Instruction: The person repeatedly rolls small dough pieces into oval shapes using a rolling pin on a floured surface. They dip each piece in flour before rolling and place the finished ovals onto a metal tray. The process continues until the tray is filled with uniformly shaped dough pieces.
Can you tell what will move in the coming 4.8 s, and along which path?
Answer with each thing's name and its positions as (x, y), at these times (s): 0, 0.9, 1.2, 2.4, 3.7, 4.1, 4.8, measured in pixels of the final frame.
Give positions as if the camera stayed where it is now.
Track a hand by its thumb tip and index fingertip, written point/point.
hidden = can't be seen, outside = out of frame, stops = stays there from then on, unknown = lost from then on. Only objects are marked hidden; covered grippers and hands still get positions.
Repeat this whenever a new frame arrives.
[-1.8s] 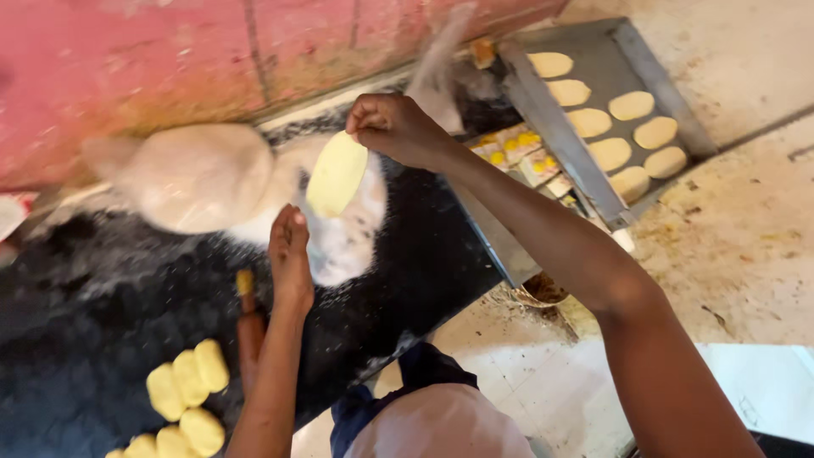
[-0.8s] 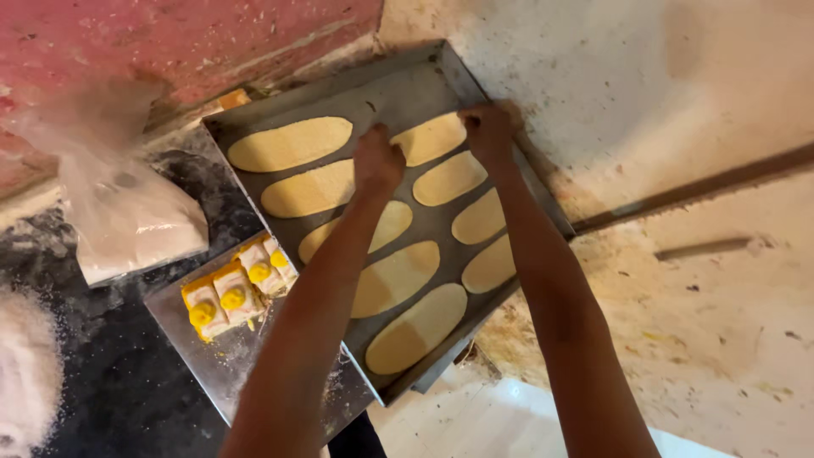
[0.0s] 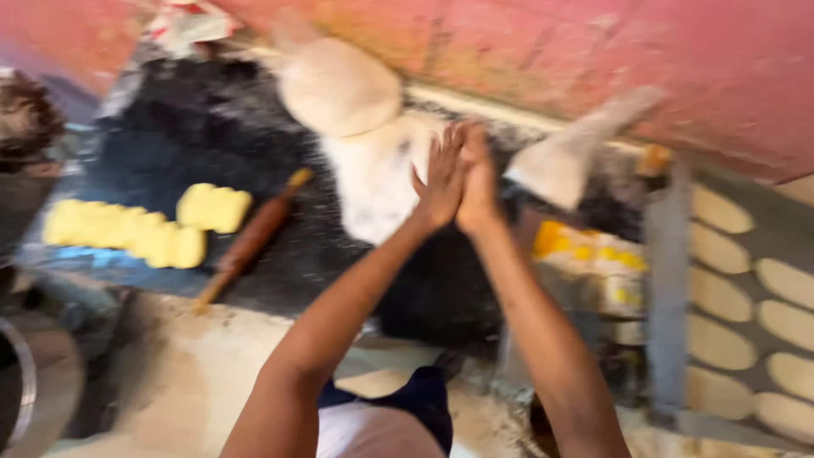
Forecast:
yellow dough piece: (230, 210) (226, 221) (405, 286) hidden (407, 298) (405, 299) (417, 291)
wooden rolling pin: (253, 239) (253, 239) (253, 239) (325, 283) (376, 279) (375, 304) (328, 278)
left hand: (464, 163)/(454, 132) (274, 227)/(267, 186) (332, 236)/(309, 198) (318, 307)/(294, 285) (368, 277)/(349, 248) (366, 318)/(351, 287) (315, 306)/(301, 292)
right hand: (486, 137)/(490, 112) (295, 273)/(329, 228) (390, 291)/(423, 257) (381, 269)/(421, 235) (430, 235)/(432, 240) (428, 269)/(432, 276) (435, 267)/(445, 249)

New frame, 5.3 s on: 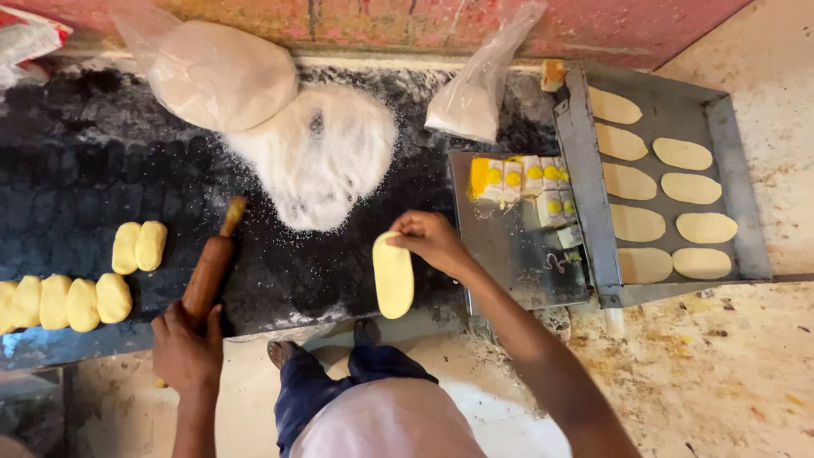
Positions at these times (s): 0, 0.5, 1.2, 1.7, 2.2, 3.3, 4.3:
yellow dough piece: (393, 275) (385, 264) (386, 274) (383, 270) (374, 147) (332, 213) (553, 176)
wooden rolling pin: (205, 285) (353, 258) (352, 236) (234, 269) (199, 263) (207, 258) (207, 258)
left hand: (216, 306)/(177, 301) (344, 281)/(331, 248) (339, 234)/(324, 208) (231, 305)/(199, 297) (195, 297)/(156, 275) (323, 196)/(320, 165) (520, 193)/(521, 165)
right hand: (392, 241)/(394, 235) (403, 219)/(404, 217) (410, 197)/(412, 201) (388, 231)/(398, 222) (378, 145)/(373, 123) (349, 240)/(337, 224) (618, 152)/(609, 147)

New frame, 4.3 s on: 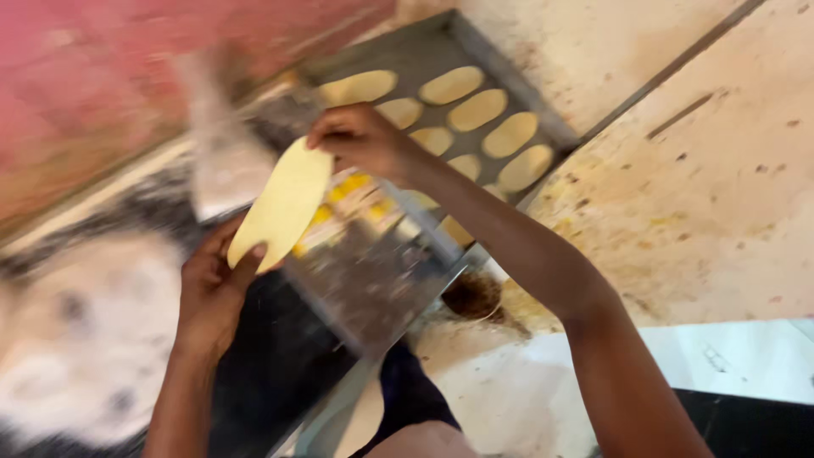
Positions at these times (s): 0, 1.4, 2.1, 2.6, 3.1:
flat oval dough piece: (450, 84) (452, 89) outside outside outside
yellow dough piece: (282, 204) (417, 55) outside outside outside
metal baking tray: (432, 134) (446, 143) outside outside outside
left hand: (259, 245)/(248, 214) (386, 226)/(352, 198) outside outside outside
right hand: (315, 144)/(306, 144) (577, 135)/(581, 138) outside outside outside

